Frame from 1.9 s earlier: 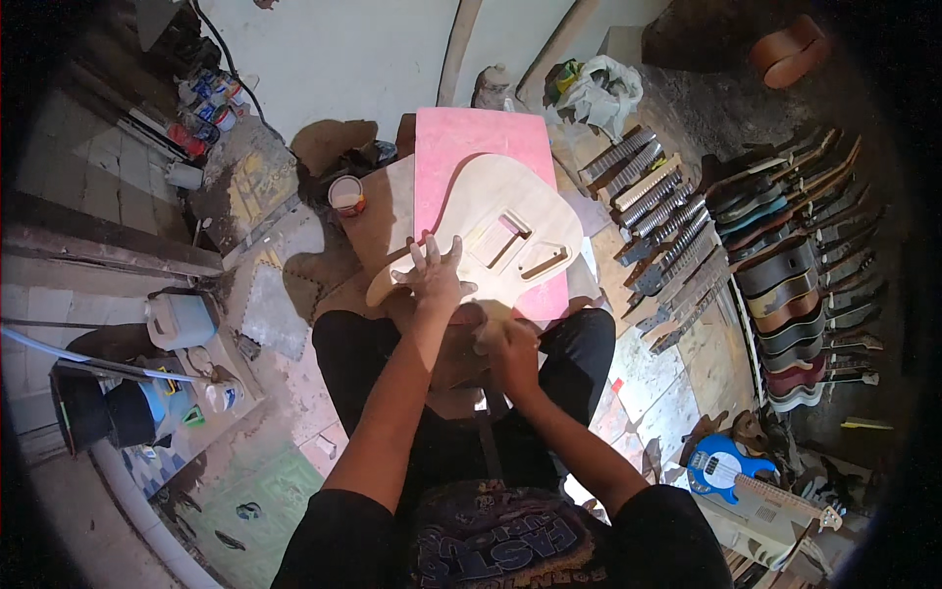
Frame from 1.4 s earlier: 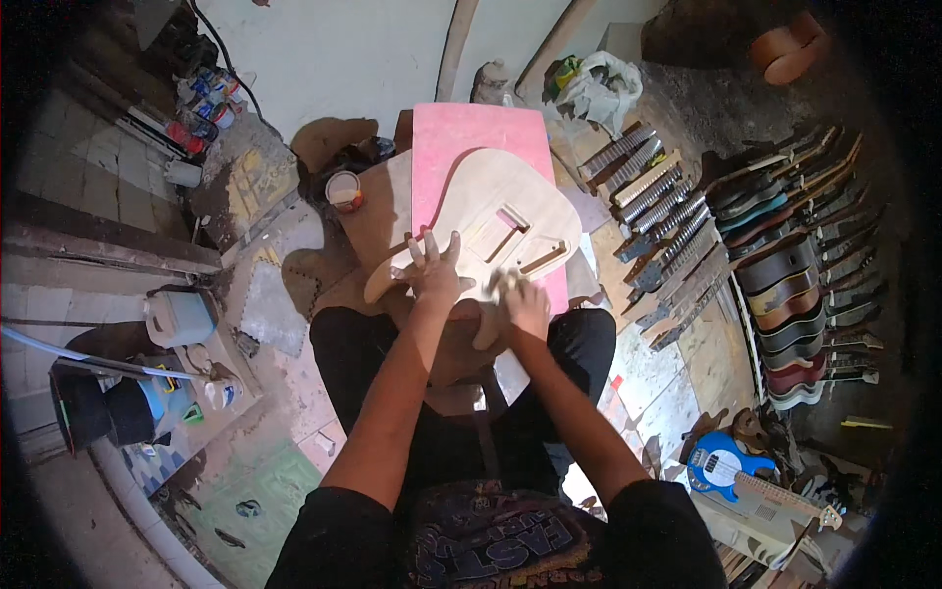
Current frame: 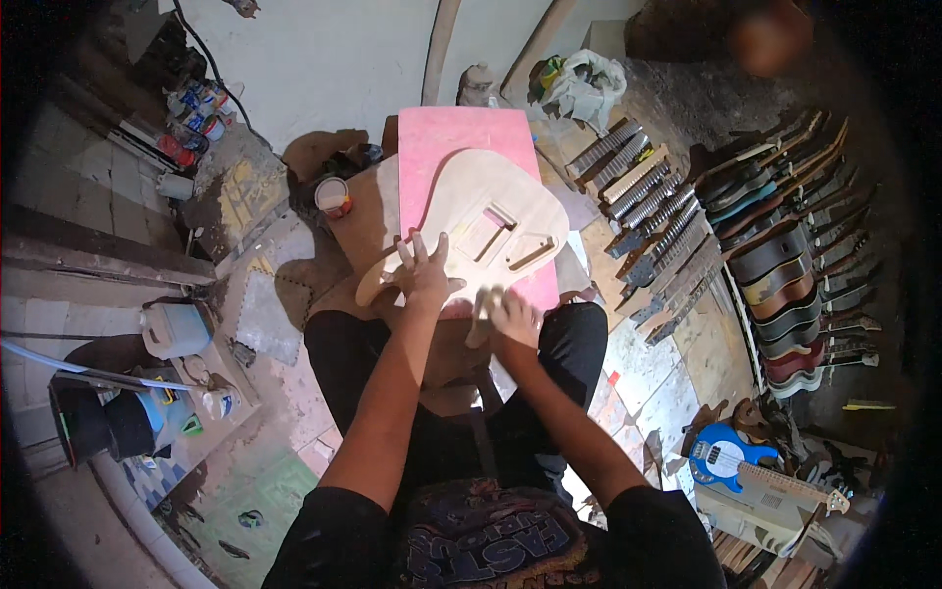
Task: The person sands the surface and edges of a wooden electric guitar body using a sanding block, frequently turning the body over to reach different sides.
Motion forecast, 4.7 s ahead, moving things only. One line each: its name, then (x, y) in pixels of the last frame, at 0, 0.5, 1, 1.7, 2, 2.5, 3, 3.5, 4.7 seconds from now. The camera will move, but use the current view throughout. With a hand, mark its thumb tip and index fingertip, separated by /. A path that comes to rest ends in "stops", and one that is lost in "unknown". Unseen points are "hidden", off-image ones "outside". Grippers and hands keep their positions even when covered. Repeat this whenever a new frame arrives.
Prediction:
sanding block with sandpaper: (489, 306) (498, 276) (511, 353) (524, 347) (517, 345) (486, 320) (549, 271) (563, 267) (562, 254)
left hand: (462, 289)/(442, 237) (462, 286)/(444, 236) (488, 292)/(443, 236) (481, 297)/(446, 236) (476, 289)/(441, 230) (459, 281)/(448, 238) stops
right hand: (492, 324)/(490, 297) (500, 291)/(494, 268) (509, 353)/(523, 336) (526, 338)/(536, 325) (517, 338)/(529, 325) (494, 322)/(499, 298) (541, 279)/(553, 260) (559, 267)/(572, 268) (550, 258)/(566, 246)

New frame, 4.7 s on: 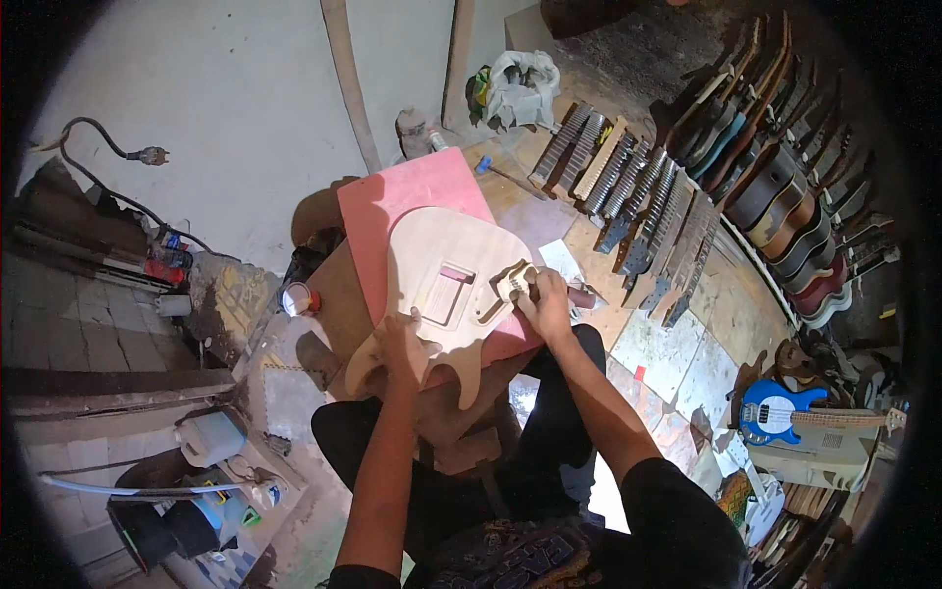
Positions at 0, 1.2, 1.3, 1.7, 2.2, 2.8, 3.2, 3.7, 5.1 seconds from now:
sanding block with sandpaper: (528, 286) (506, 389) (503, 392) (499, 398) (493, 406) (493, 404) (496, 400) (515, 300) (533, 360)
left hand: (436, 348)/(410, 312) (491, 371)/(486, 347) (488, 374)/(483, 350) (482, 385)/(477, 357) (482, 393)/(478, 367) (486, 394)/(482, 370) (491, 394)/(483, 366) (443, 372)/(398, 318) (493, 327)/(485, 312)
right hand: (518, 294)/(530, 277) (517, 345)/(482, 358) (517, 347)/(484, 361) (525, 361)/(482, 383) (523, 361)/(473, 380) (504, 371)/(476, 383) (503, 369)/(482, 379) (507, 307)/(521, 302) (543, 340)/(532, 331)

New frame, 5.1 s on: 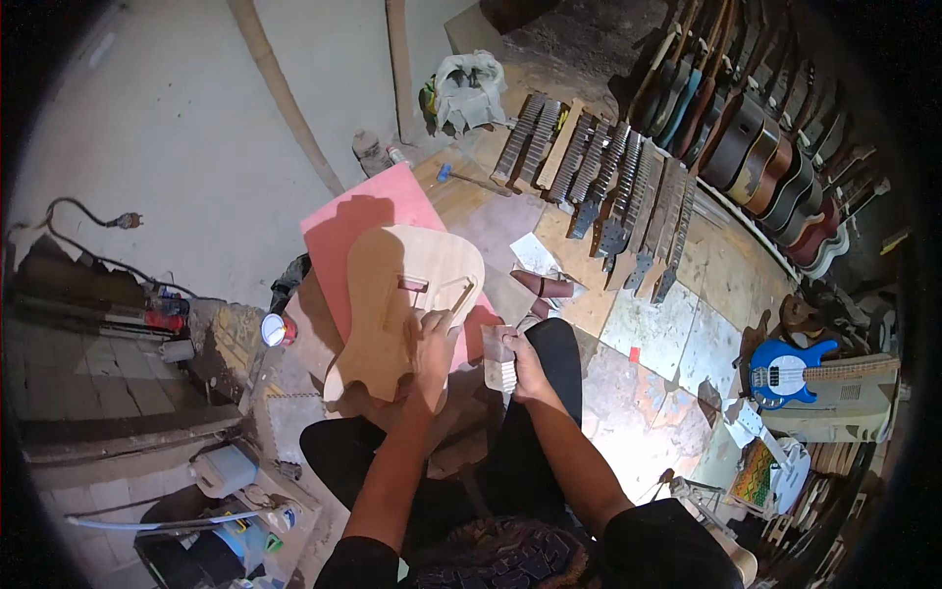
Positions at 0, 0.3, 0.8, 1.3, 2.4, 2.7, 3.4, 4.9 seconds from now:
sanding block with sandpaper: (497, 358) (496, 354) (498, 355) (496, 354) (501, 350) (497, 353) (505, 353) (452, 357)
left hand: (459, 331)/(449, 317) (467, 314)/(453, 314) (446, 333)/(444, 317) (423, 374)/(392, 348) (412, 388)/(371, 372) (394, 384)/(357, 374) (383, 374)/(352, 367) (423, 365)/(395, 341)
right hand: (504, 337)/(494, 330) (506, 335)/(493, 328) (505, 335)/(494, 328) (501, 334)/(488, 326) (503, 329)/(490, 323) (499, 330)/(486, 325) (507, 327)/(495, 324) (446, 366)/(450, 340)

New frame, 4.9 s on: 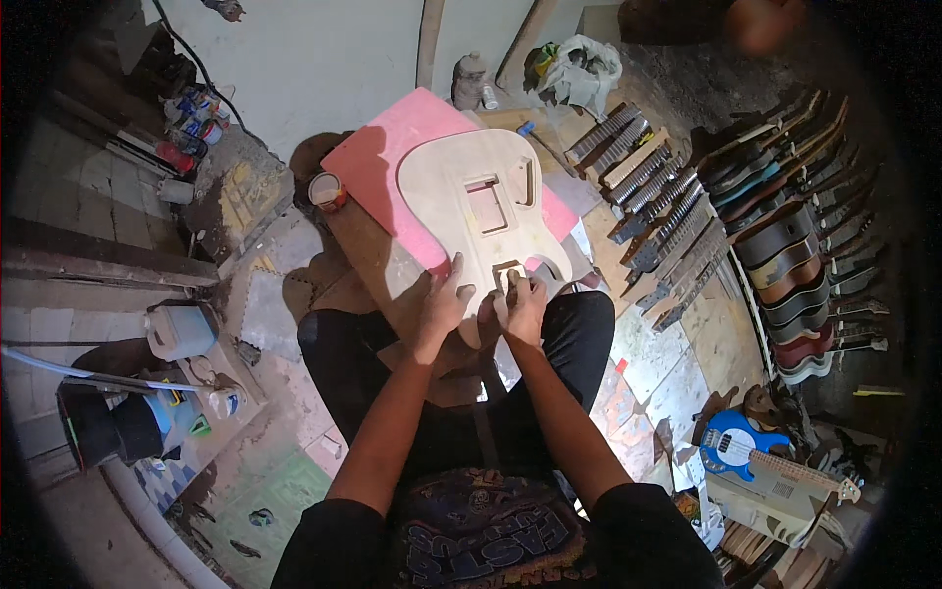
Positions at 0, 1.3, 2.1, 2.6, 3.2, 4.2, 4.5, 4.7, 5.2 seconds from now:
sanding block with sandpaper: (508, 290) (497, 314) (499, 307) (494, 307) (505, 322) (526, 329) (523, 328) (518, 324) (491, 306)
left hand: (470, 286)/(454, 251) (476, 290)/(460, 255) (476, 291)/(459, 255) (477, 289)/(460, 253) (476, 286)/(454, 249) (490, 300)/(462, 261) (492, 299)/(463, 263) (487, 302)/(460, 265) (470, 305)/(462, 274)
right hand: (497, 296)/(513, 273) (485, 313)/(505, 301) (494, 307)/(512, 292) (489, 310)/(507, 298) (499, 316)/(511, 303) (536, 310)/(540, 306) (530, 309)/(537, 305) (522, 307)/(529, 300) (482, 307)/(496, 293)

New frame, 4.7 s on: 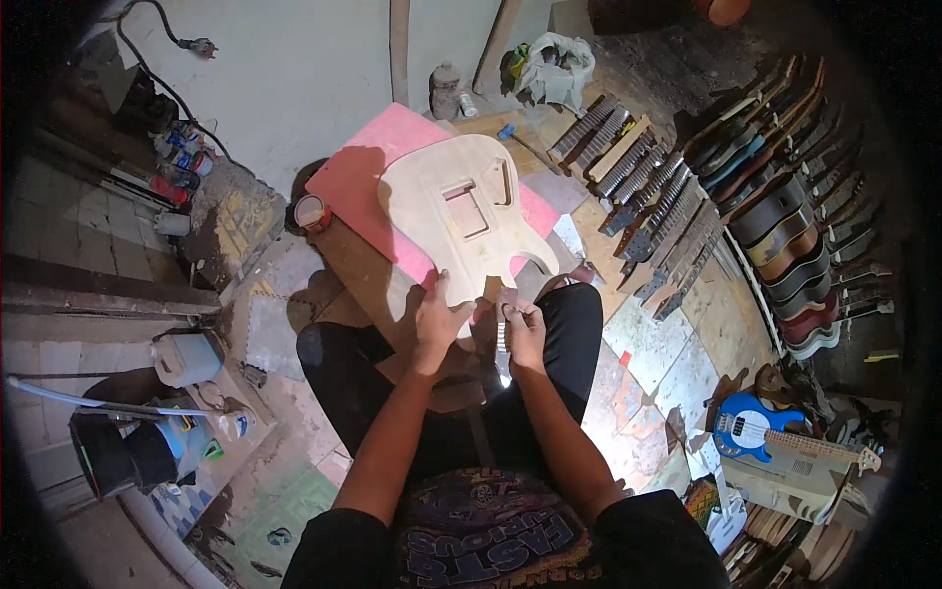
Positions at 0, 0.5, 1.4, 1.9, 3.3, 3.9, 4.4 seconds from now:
sanding block with sandpaper: (505, 324) (474, 309) (471, 297) (514, 301) stops
right hand: (506, 306)/(514, 299) (466, 311)/(478, 295) (465, 294)/(481, 284) (521, 288)/(520, 281) (518, 285)/(517, 279) stops

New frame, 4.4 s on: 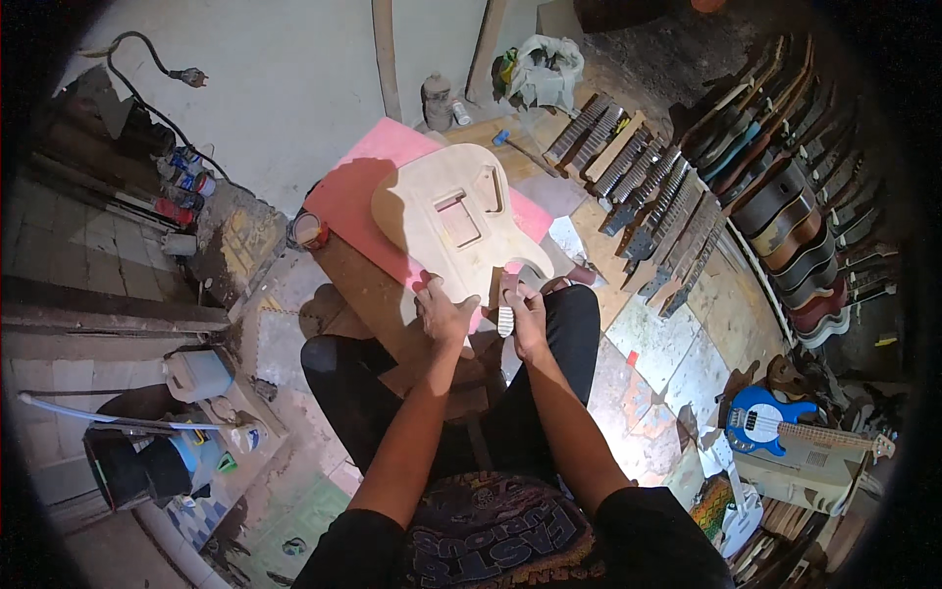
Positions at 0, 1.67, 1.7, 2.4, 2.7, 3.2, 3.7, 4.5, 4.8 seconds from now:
left hand: (471, 302)/(438, 280) (473, 305)/(434, 292) (474, 302)/(434, 291) (467, 314)/(435, 287) (473, 307)/(441, 280) (469, 309)/(441, 292) (468, 325)/(442, 309) (463, 303)/(442, 303) (471, 304)/(437, 291)

